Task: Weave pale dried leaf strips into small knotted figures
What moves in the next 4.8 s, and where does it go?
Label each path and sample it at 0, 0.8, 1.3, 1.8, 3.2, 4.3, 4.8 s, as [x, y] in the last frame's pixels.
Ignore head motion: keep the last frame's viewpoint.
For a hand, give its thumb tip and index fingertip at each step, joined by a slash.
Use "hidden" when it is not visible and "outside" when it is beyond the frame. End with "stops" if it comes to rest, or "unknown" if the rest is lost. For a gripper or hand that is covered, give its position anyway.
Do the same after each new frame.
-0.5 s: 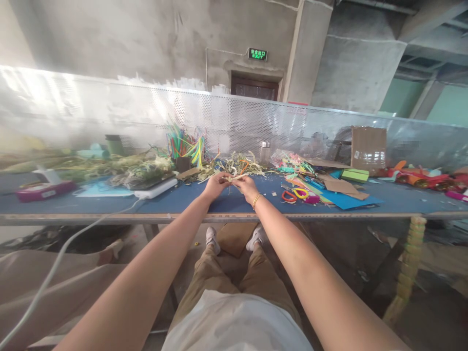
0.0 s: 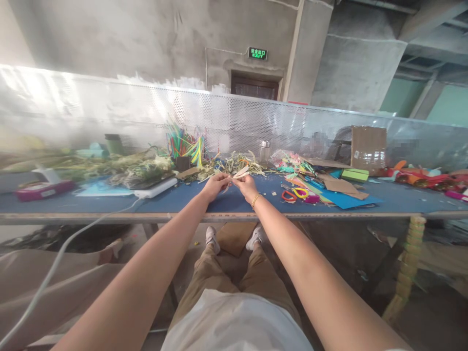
right hand: [231, 179]/[234, 178] [243, 176]/[249, 169] [232, 182]/[228, 180] [227, 181]/[226, 181] [232, 178]/[234, 182] [229, 184]/[230, 184] [230, 184]/[232, 185]

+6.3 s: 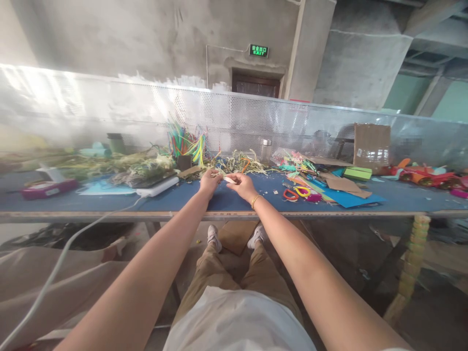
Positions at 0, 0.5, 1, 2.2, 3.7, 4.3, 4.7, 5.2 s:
left hand: [224, 175]/[219, 174] [230, 179]/[225, 176] [231, 181]/[228, 178] stops
right hand: [226, 186]/[226, 178] [232, 175]/[232, 181] [230, 180]/[233, 184] [233, 182]/[234, 183] stops

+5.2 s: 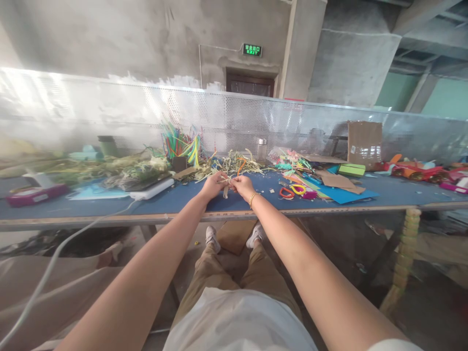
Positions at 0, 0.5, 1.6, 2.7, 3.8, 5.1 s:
right hand: [230, 182]/[230, 183] [231, 181]/[231, 182] [230, 180]/[230, 180] [247, 176]/[244, 176] [239, 173]/[239, 179] [235, 174]/[236, 179]

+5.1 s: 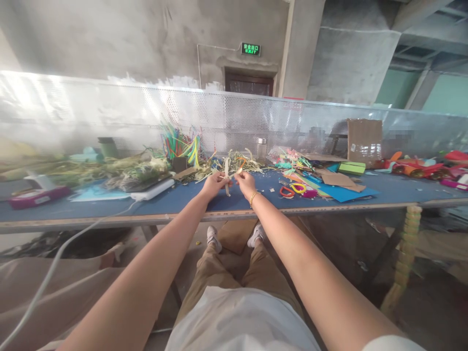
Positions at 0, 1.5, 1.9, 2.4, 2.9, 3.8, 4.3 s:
right hand: [235, 174]/[236, 179] [224, 186]/[226, 191] [221, 191]/[226, 196] [233, 176]/[234, 176] [230, 179]/[228, 180] [231, 175]/[230, 179] [233, 172]/[233, 178]

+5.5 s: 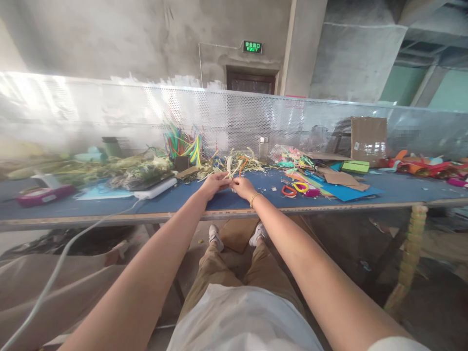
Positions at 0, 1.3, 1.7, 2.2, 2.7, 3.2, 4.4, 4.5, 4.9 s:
pale dried leaf strip weaving: [230, 177] [226, 179] [228, 179] [228, 177] [217, 173] [224, 173] stops
left hand: [231, 181]/[229, 175] [231, 179]/[226, 177] [224, 171]/[226, 175] [231, 178]/[229, 178] [218, 172]/[218, 173] [218, 168]/[226, 172] [227, 175]/[225, 176] [227, 174]/[224, 174] [226, 173]/[222, 172]
right hand: [229, 184]/[231, 190] [225, 192]/[227, 197] [228, 185]/[229, 190] [229, 186]/[228, 191] [230, 178]/[230, 186] [229, 179]/[231, 185] [243, 173]/[243, 169] [239, 172]/[242, 171] [225, 187]/[227, 185]

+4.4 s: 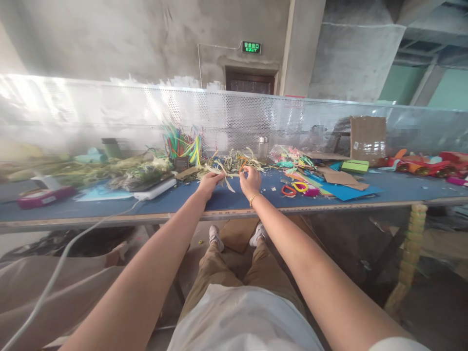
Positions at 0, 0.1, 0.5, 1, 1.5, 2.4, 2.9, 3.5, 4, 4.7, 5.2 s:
right hand: [243, 173]/[243, 169] [239, 172]/[242, 171] [224, 187]/[227, 185] [230, 181]/[229, 180] [235, 176]/[233, 177] [233, 181]/[233, 187] [231, 184]/[228, 182] [229, 181]/[229, 185] [230, 180]/[228, 181] [229, 180]/[230, 184] [228, 181]/[226, 182]

